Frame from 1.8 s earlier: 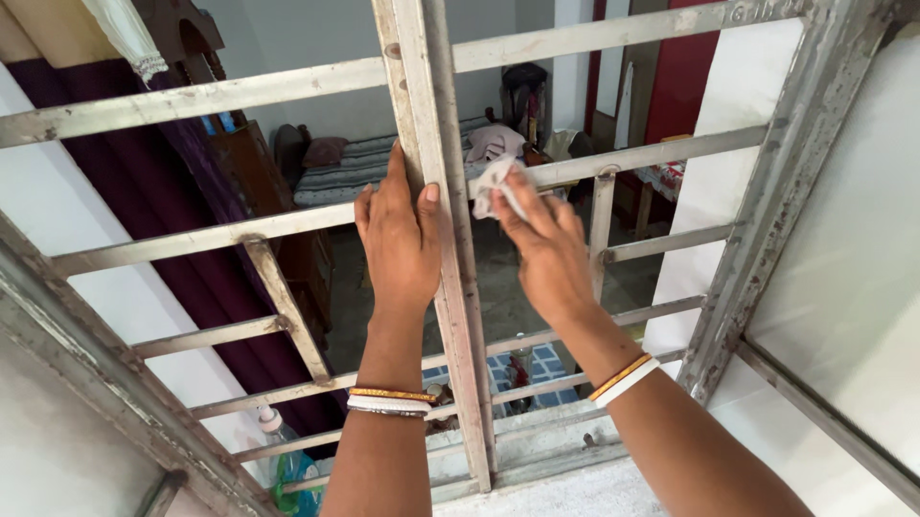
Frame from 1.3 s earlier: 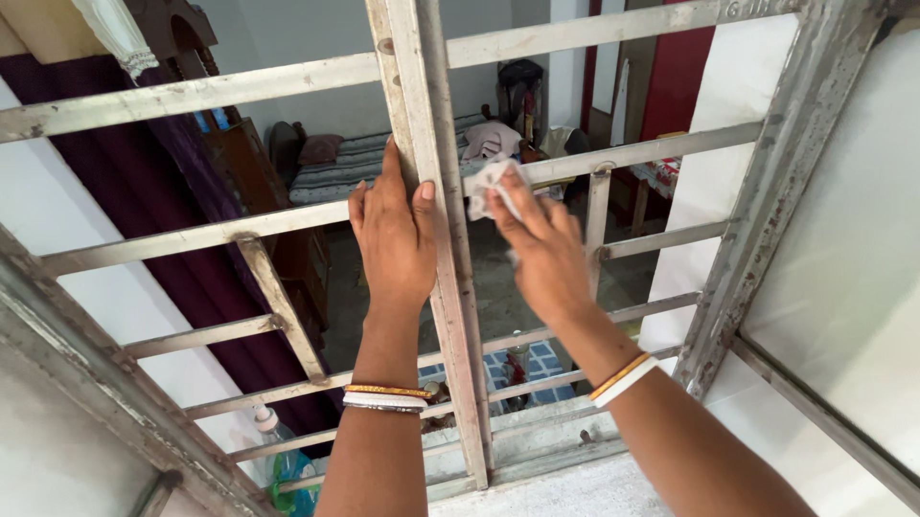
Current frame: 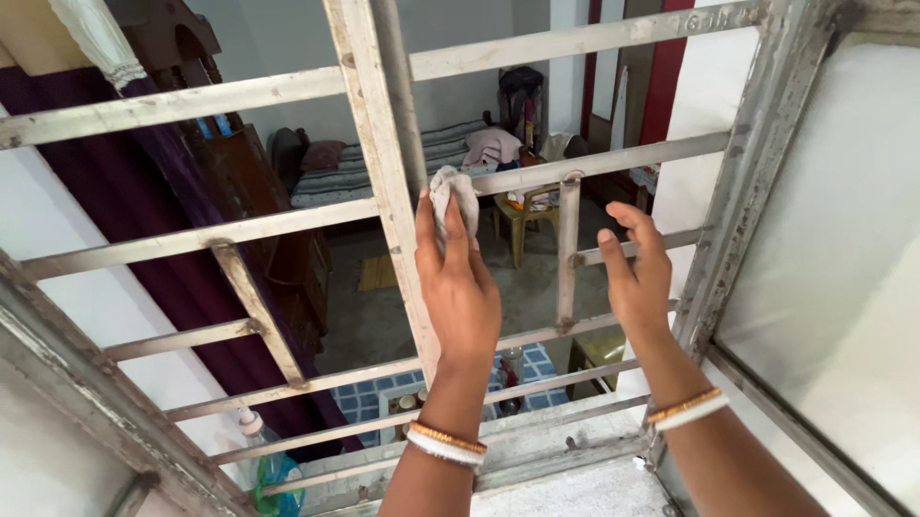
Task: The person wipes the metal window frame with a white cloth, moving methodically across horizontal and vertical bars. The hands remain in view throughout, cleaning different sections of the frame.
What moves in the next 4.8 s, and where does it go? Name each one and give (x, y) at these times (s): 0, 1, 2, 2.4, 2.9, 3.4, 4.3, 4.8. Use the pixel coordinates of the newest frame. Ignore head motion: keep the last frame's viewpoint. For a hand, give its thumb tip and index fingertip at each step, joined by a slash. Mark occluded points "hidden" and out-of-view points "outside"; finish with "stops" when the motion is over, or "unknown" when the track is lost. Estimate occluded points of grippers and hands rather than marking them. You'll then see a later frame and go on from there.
white cleaning cloth: (453, 198) (487, 183) (503, 184) (484, 185) (465, 189) (463, 193) (495, 177) (499, 180)
left hand: (465, 244)/(453, 194) (502, 241)/(505, 182) (524, 241)/(522, 184) (515, 238)/(509, 179) (503, 241)/(497, 184) (494, 238)/(489, 183) (516, 229)/(522, 170) (514, 241)/(537, 177)
right hand: (599, 236)/(607, 211) (556, 269)/(572, 238) (557, 275)/(571, 236) stops

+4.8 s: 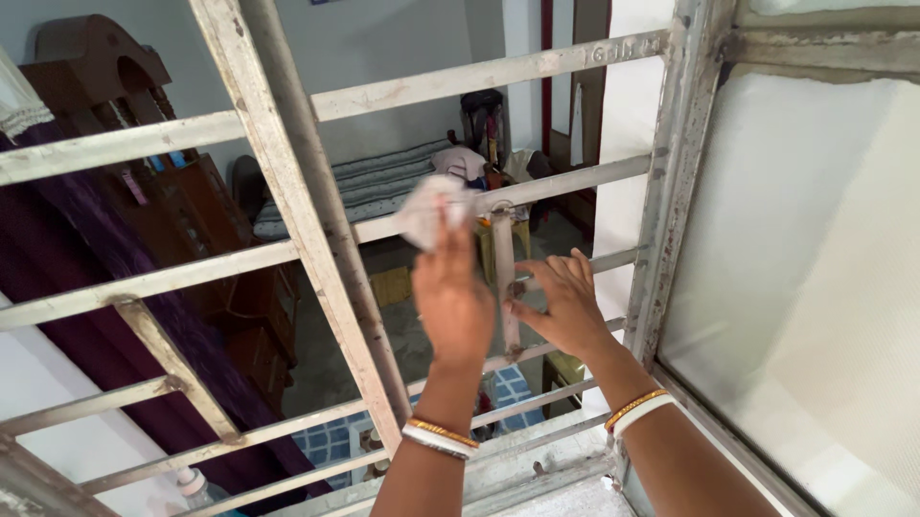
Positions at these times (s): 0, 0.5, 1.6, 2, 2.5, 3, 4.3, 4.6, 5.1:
white cleaning cloth: (436, 210) (460, 202) (500, 200) (486, 196) (487, 197) (516, 196) (558, 175) (518, 183) (542, 178)
left hand: (457, 271)/(472, 206) (471, 268)/(485, 198) (503, 260)/(496, 203) (495, 264)/(482, 216) (505, 252)/(491, 208) (529, 251)/(521, 210) (555, 245)/(556, 194) (524, 242)/(514, 200) (539, 242)/(533, 194)
right hand: (504, 307)/(519, 266) (510, 307)/(518, 267) (514, 233)/(518, 195) (493, 226)/(490, 198) (503, 224)/(497, 200) (538, 213)/(525, 194) (569, 199)/(563, 180) (527, 218)/(525, 193) (550, 215)/(548, 192)

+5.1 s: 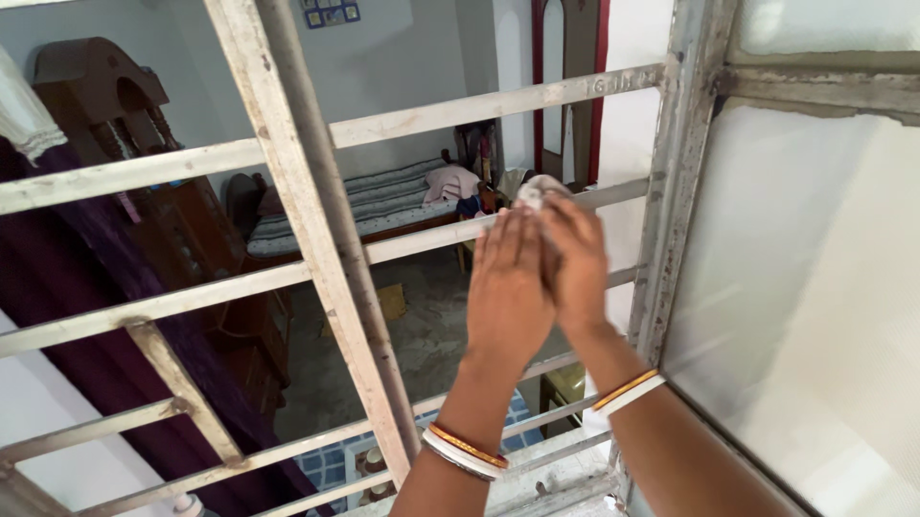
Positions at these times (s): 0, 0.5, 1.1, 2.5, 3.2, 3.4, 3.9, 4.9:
white cleaning cloth: (539, 194) (576, 201) (560, 213) (600, 220) (596, 210) (596, 205) (596, 199) (512, 212)
left hand: (537, 256)/(531, 210) (509, 278)/(515, 208) (472, 249)/(457, 191) (457, 273)/(442, 201) (449, 270)/(439, 199) stops
right hand: (546, 229)/(544, 208) (584, 210)/(587, 192) (560, 228)/(556, 214) (609, 224)/(610, 199) (601, 222)/(614, 192) (597, 219)/(615, 177) (602, 220)/(608, 175) (522, 253)/(500, 213)

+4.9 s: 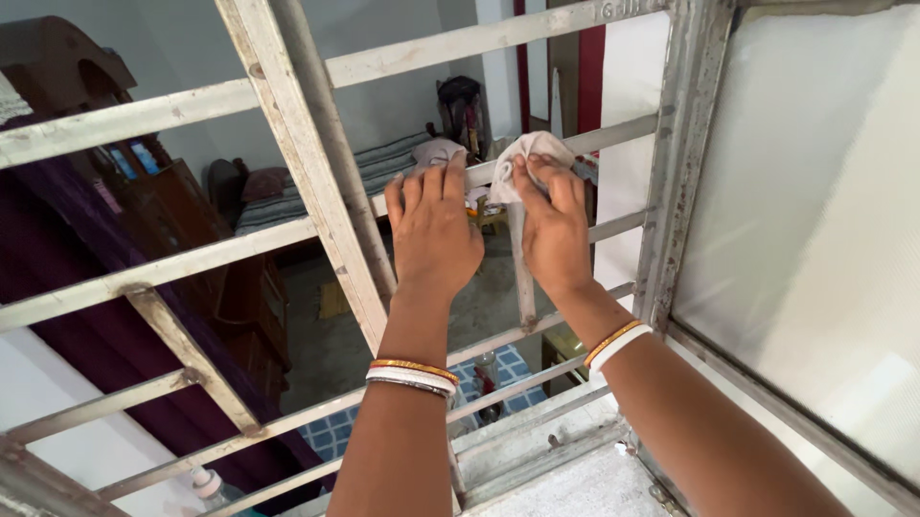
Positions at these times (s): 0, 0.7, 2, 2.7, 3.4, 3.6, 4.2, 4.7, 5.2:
white cleaning cloth: (528, 159) (514, 184) (516, 231) (519, 218) (515, 183) (514, 203) (521, 210) (525, 216) (515, 208)
left hand: (465, 222)/(458, 151) (468, 219)/(463, 154) (468, 219)/(466, 155) (470, 218)/(464, 154) (486, 232)/(494, 178) (507, 251)/(502, 210) (503, 228)/(505, 211) stops
right hand: (538, 202)/(516, 161) (529, 212)/(505, 191) (539, 242)/(510, 227) (548, 230)/(520, 214) (532, 211)/(519, 190) (533, 220)/(513, 206) (538, 219)/(521, 208) (537, 224)/(527, 205) (534, 219)/(517, 206)

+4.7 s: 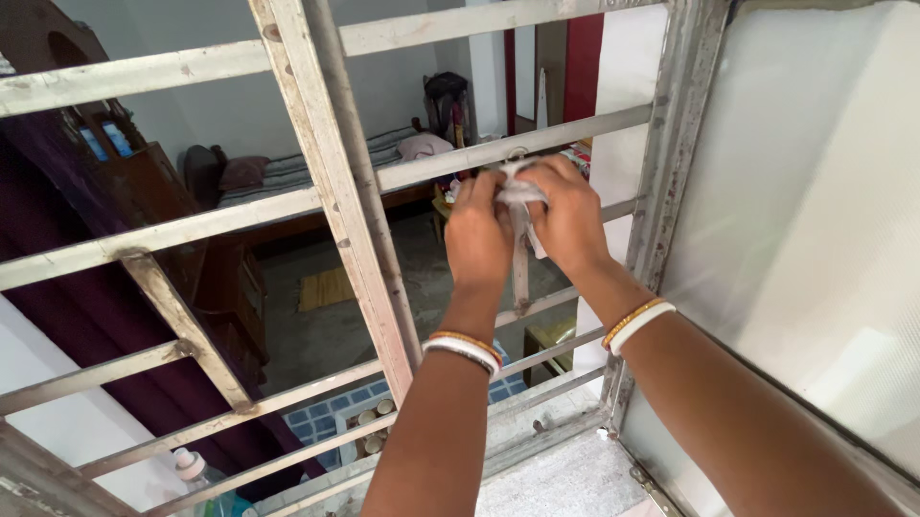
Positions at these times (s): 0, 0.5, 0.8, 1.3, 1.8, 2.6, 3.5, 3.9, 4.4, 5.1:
white cleaning cloth: (519, 187) (509, 179) (516, 212) (520, 222) (514, 255) (540, 225) (526, 224) (579, 212) (578, 212) (541, 220)
left hand: (498, 203)/(499, 178) (494, 201)/(496, 183) (494, 230)/(497, 216) (497, 245)/(501, 223) (495, 258)/(505, 236) (509, 223)/(502, 221) (506, 224)/(501, 217) (507, 224)/(502, 220) (509, 224)/(505, 223) (508, 230)/(504, 231)
right hand: (530, 194)/(521, 175) (527, 190)/(511, 177) (529, 228)/(510, 215) (532, 245)/(512, 227) (511, 284)/(514, 238) (547, 246)/(535, 219) (526, 241)/(523, 220) (564, 224)/(565, 202) (568, 224)/(569, 201) (542, 234)/(538, 219)

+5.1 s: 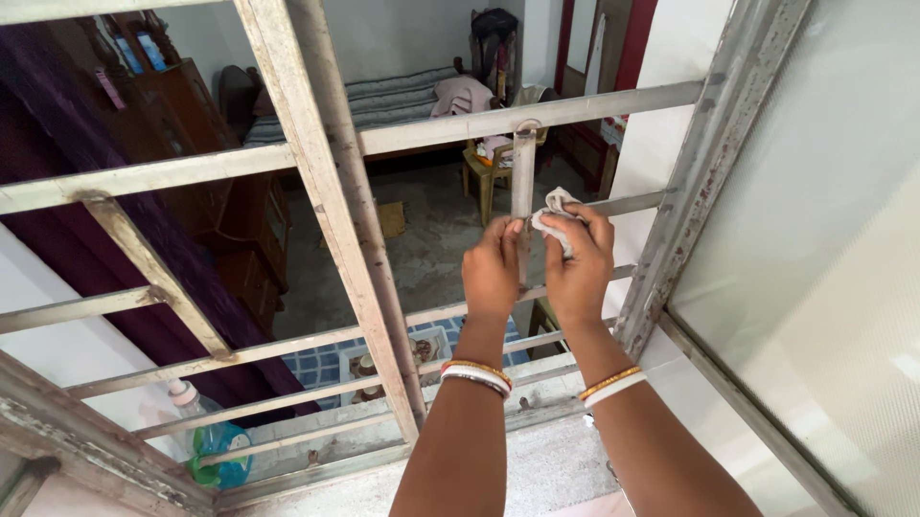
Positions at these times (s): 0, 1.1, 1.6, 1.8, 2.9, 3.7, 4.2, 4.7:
white cleaning cloth: (553, 217) (538, 218) (546, 217) (594, 215) (577, 220) (537, 219) (545, 214) (542, 224)
left hand: (517, 222)/(514, 222) (503, 253)/(508, 265) (505, 256)/(508, 270) (505, 257)/(508, 265) (503, 259)/(507, 270) (502, 261)/(505, 277) stops
right hand: (553, 233)/(550, 216) (536, 236)/(529, 221) (545, 238)/(538, 221) (583, 225)/(584, 208) (569, 236)/(566, 217) (542, 241)/(530, 228) (550, 240)/(539, 225) (552, 241)/(550, 219)

